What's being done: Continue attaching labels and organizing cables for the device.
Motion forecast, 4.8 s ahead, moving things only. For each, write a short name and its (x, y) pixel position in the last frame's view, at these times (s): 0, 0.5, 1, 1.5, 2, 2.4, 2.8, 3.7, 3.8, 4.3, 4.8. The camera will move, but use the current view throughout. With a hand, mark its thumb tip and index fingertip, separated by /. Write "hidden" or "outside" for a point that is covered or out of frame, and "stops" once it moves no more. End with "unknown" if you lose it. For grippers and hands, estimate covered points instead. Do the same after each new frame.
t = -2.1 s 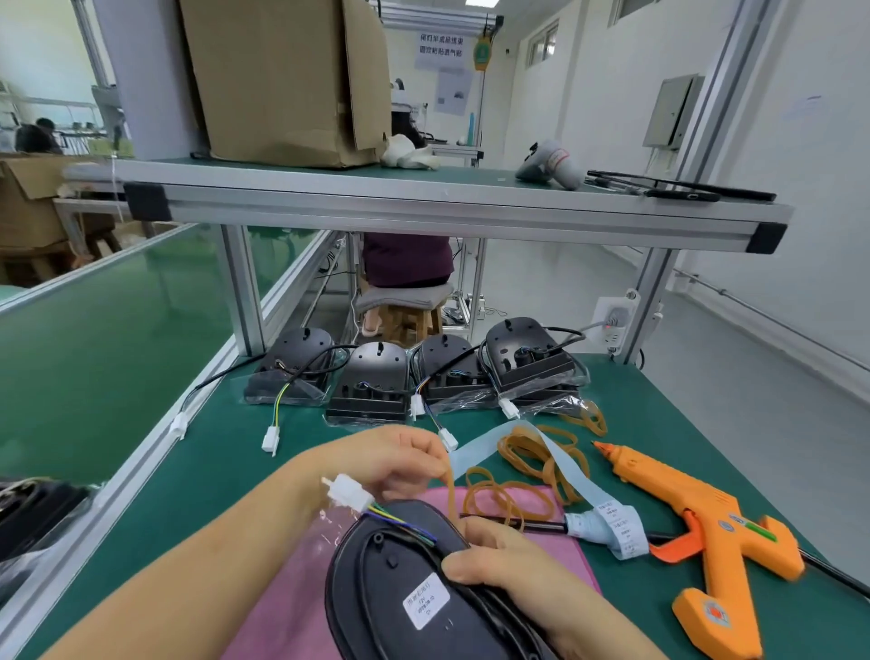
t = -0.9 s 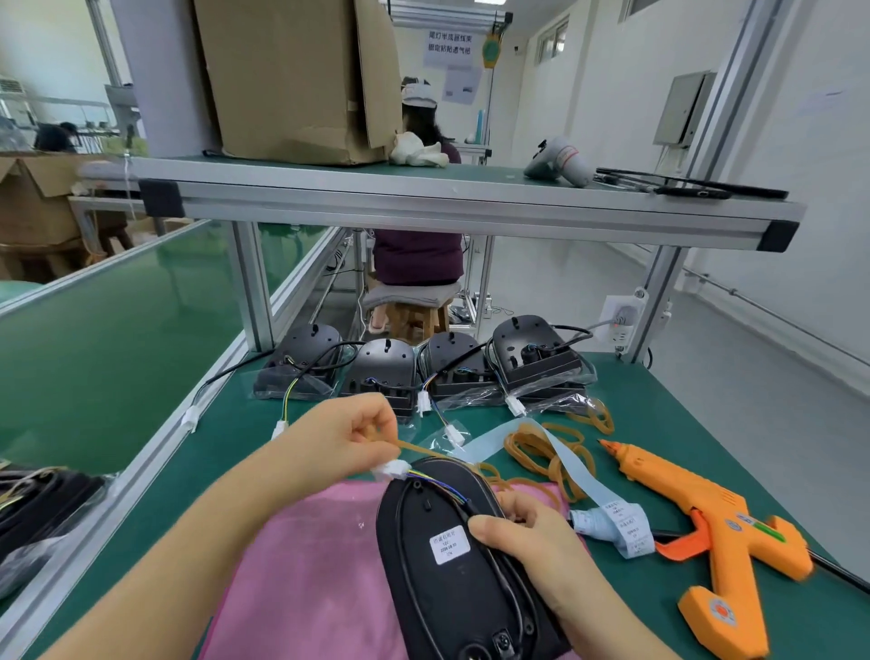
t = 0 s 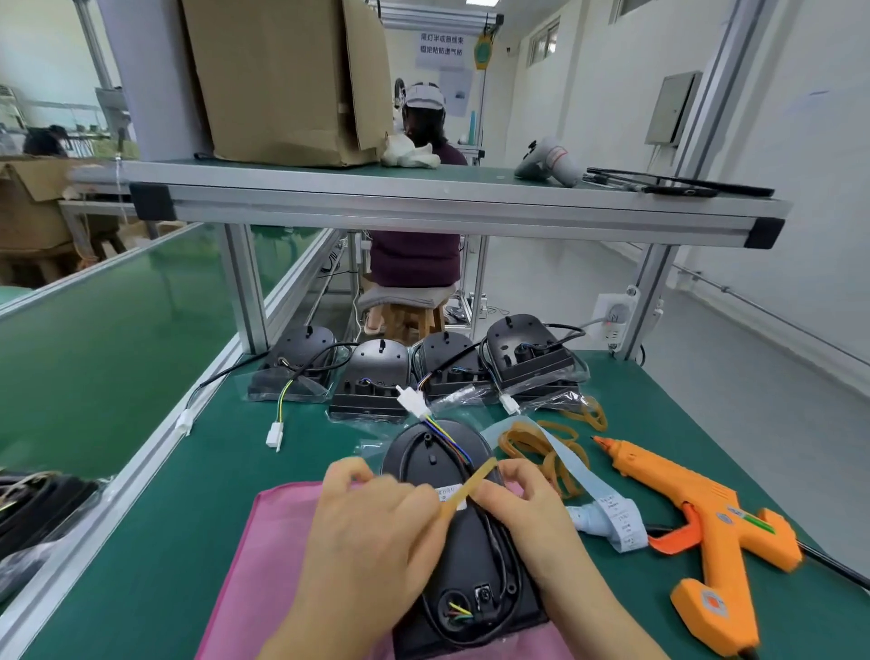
black device with coiled cable and white label: (459, 538) (450, 548) (450, 522) (440, 534) (438, 533) (433, 531) (434, 539) (424, 533) (420, 531) (430, 544) (420, 542)
tan rubber band: (469, 486) (458, 489) (446, 493) (454, 494) (443, 493) (442, 484) (447, 499) (430, 514) (427, 512) (435, 522) (428, 509)
left hand: (440, 500)/(413, 532) (483, 515)/(498, 521) (420, 530)/(367, 459) (431, 508)/(410, 455) (429, 510)/(405, 460) (419, 501)/(407, 470) (416, 509)/(416, 475) (440, 523)/(389, 432) (436, 523)/(384, 436) (429, 537)/(391, 460) (429, 539)/(407, 473)
right hand: (466, 492)/(474, 478) (461, 515)/(475, 482) (464, 496)/(488, 445) (458, 496)/(477, 453) (465, 486)/(483, 489) (466, 495)/(463, 477) (469, 414)/(476, 420) (469, 395)/(462, 382) (480, 421)/(480, 440) (476, 447)/(484, 471) (476, 439)/(479, 462)

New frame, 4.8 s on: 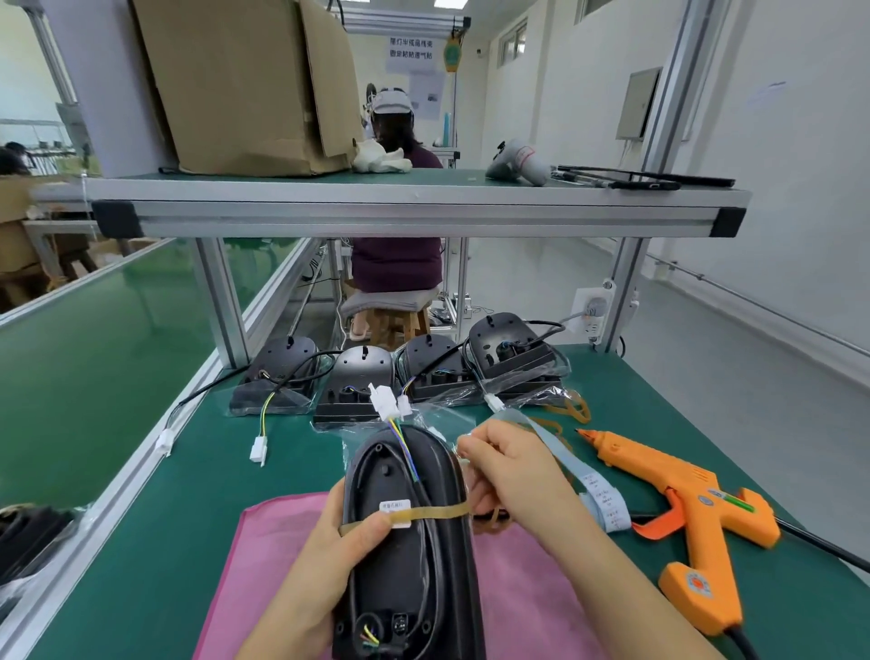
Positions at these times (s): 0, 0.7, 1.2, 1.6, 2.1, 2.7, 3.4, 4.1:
black device with coiled cable and white label: (408, 547) (407, 530) (397, 534) (403, 537) (411, 524) (430, 498) (413, 519) (438, 518)
tan rubber band: (415, 513) (421, 477) (414, 477) (420, 483) (429, 489) (438, 462) (426, 485) (453, 490)
left hand: (416, 543)/(393, 478) (379, 496)/(385, 479) (378, 496)/(401, 486) (394, 503)/(400, 487) (424, 494)/(373, 457) (377, 557)/(380, 512) (400, 418)/(390, 448) (408, 556)/(391, 522)
right hand: (459, 440)/(463, 462) (453, 495)/(458, 482) (451, 486)/(447, 487) (461, 489)/(461, 500) (454, 494)/(459, 493) (476, 480)/(444, 473) (463, 498)/(437, 473) (465, 530)/(451, 513)

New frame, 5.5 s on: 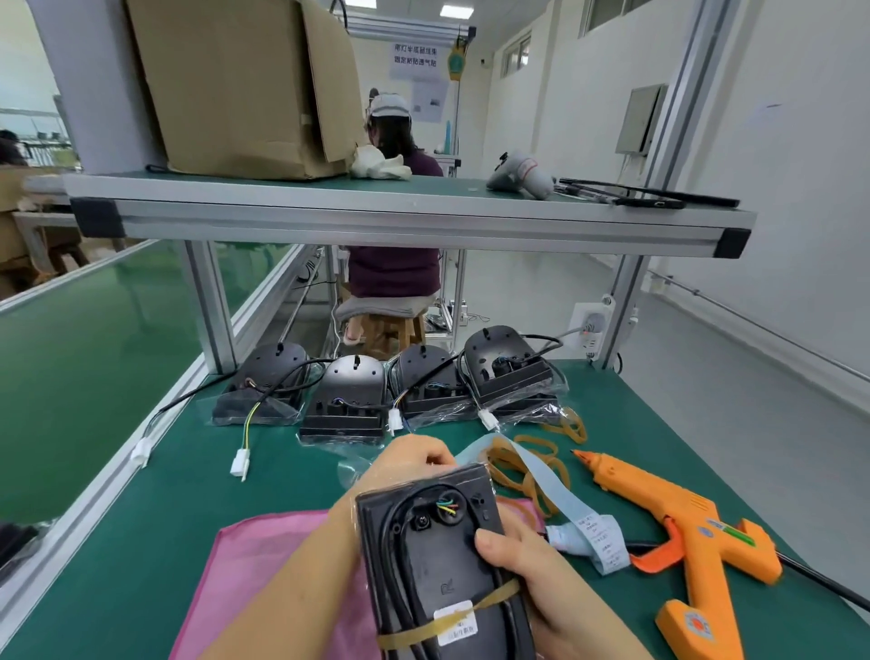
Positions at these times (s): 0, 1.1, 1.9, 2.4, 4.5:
black device with coiled cable and white label: (443, 578) (412, 591) (424, 580) (420, 600) (396, 578)
tan rubber band: (449, 619) (460, 629) (441, 634) (444, 631) (384, 609)
tan rubber band: hidden (413, 451) (402, 468) (392, 483) (397, 513)
left hand: (458, 471)/(451, 479) (410, 448)/(401, 447) (395, 529)/(396, 526) (375, 481)/(371, 482) (350, 529)/(363, 516)
right hand: (465, 553)/(431, 508) (433, 584)/(417, 490) (448, 556)/(410, 529) (421, 562)/(406, 550) (394, 554)/(434, 482)

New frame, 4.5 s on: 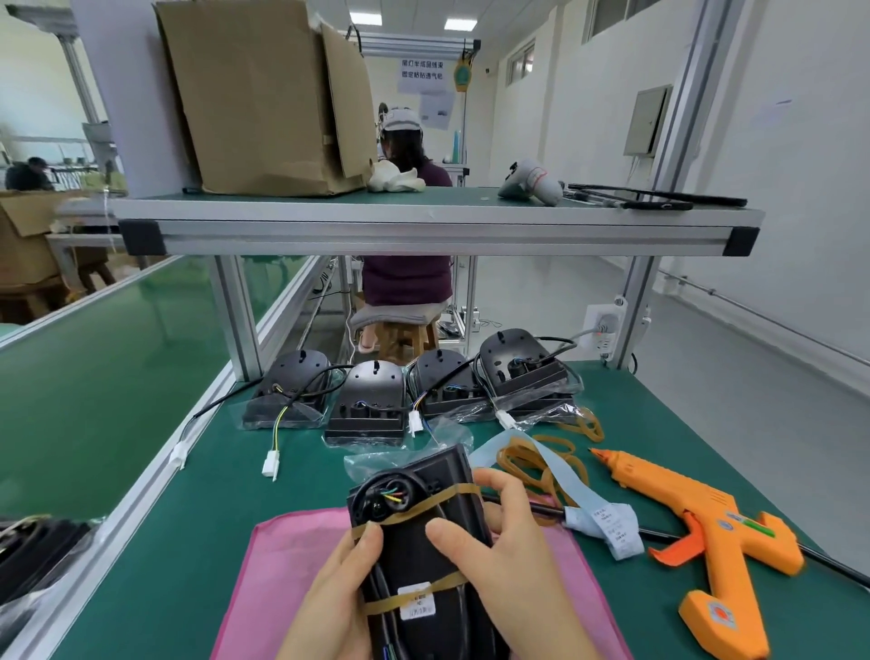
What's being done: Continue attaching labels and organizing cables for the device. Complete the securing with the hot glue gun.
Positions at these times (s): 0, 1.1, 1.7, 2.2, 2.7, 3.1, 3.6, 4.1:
black device with coiled cable and white label: (426, 565) (419, 589) (423, 605) (419, 602) (426, 574) (420, 555) stops
tan rubber band: (415, 593) (419, 574) (433, 585) (432, 582) (437, 556) (432, 539) stops
tan rubber band: (424, 505) (421, 509) (420, 534) (416, 532) (421, 508) (414, 489) (411, 489) (397, 489)
orange hot glue gun: (710, 523) (710, 523) (718, 535) (718, 494) (719, 451) (607, 475) (578, 493) (565, 506)
left hand: (379, 521)/(390, 511) (338, 548)/(407, 574) (400, 585)/(428, 587) (398, 590)/(420, 586) (403, 565)/(424, 563) (398, 544)/(414, 540) stops
right hand: (425, 538)/(459, 474) (456, 527)/(426, 533) (598, 484)/(664, 540) unknown

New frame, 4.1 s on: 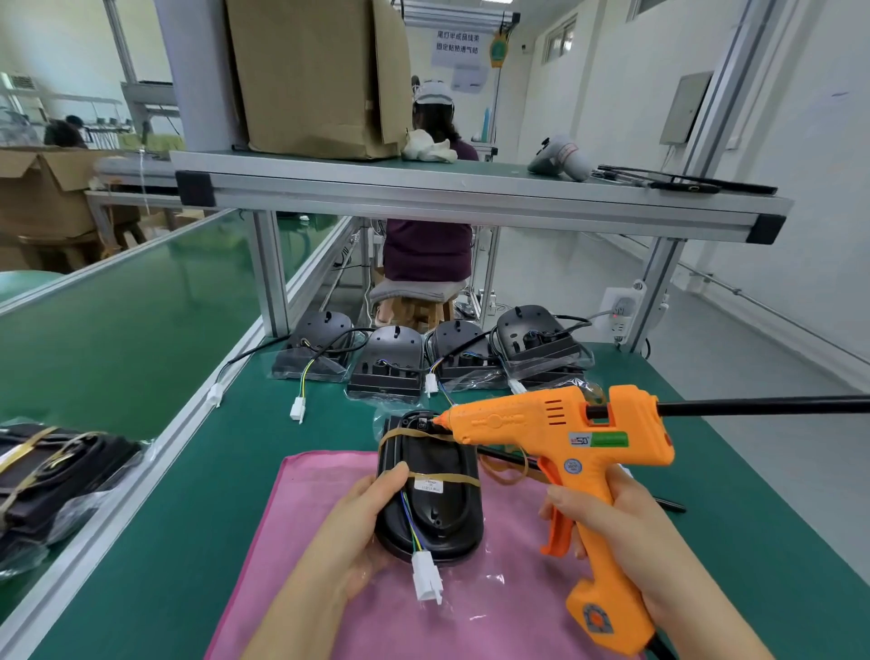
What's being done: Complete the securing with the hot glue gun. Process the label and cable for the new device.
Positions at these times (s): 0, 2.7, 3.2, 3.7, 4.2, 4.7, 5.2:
black device with coiled cable and white label: (430, 486) (416, 498) (416, 550) (375, 433) (107, 413) outside outside
tan rubber band: (442, 476) (423, 486) (404, 566) (361, 429) (48, 402) outside outside
tan rubber band: (415, 433) (420, 440) (458, 522) (413, 434) (109, 415) outside outside
orange hot glue gun: (568, 446) (697, 498) (692, 482) stops
left hand: (413, 474)/(423, 480) (388, 476)/(414, 484) (375, 515)/(404, 502) (350, 482)/(379, 475) (147, 449)/(90, 463) (26, 467)/outside (36, 481)/(39, 486)
right hand: (542, 492)/(548, 471) (694, 435)/(727, 470) (436, 459)/(418, 460) (412, 395)/(390, 406) (149, 378)/(152, 394) (5, 395)/(41, 417) (37, 398)/(95, 396)

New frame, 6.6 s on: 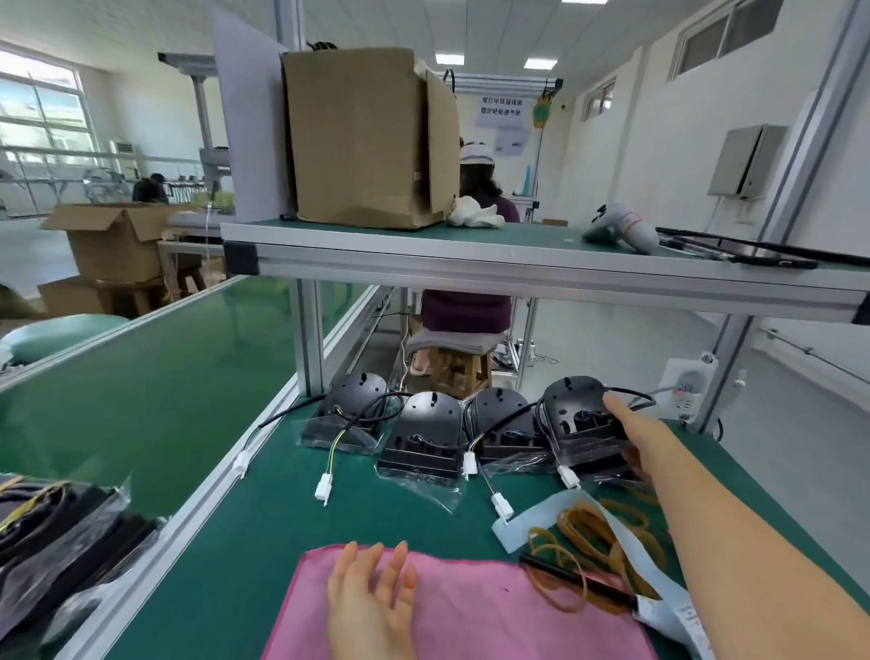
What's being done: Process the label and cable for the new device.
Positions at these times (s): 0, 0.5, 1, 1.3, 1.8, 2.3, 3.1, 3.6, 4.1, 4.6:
black device with loose cable: (587, 415) (583, 414) (577, 370) (543, 358) (453, 499) (461, 658) outside outside stops
pale blue strip of white labels: (659, 588) (659, 588) (659, 588) (659, 588) (659, 588) (659, 588) (659, 588) (676, 602) (714, 612) (733, 639)
left hand: (372, 553)/(358, 534) (370, 554)/(368, 541) (382, 547)/(386, 540) (399, 521)/(402, 518) (413, 519)/(410, 478) outside/(412, 616) outside outside (702, 625)/(695, 581) (719, 599)/(708, 585)
right hand: (598, 395)/(616, 431) (589, 393)/(610, 415) (592, 355)/(600, 375) (565, 348)/(563, 370) (485, 531)/(466, 541) outside outside (689, 637)/(715, 646) (712, 640)/(726, 603) (729, 627)/(723, 631)

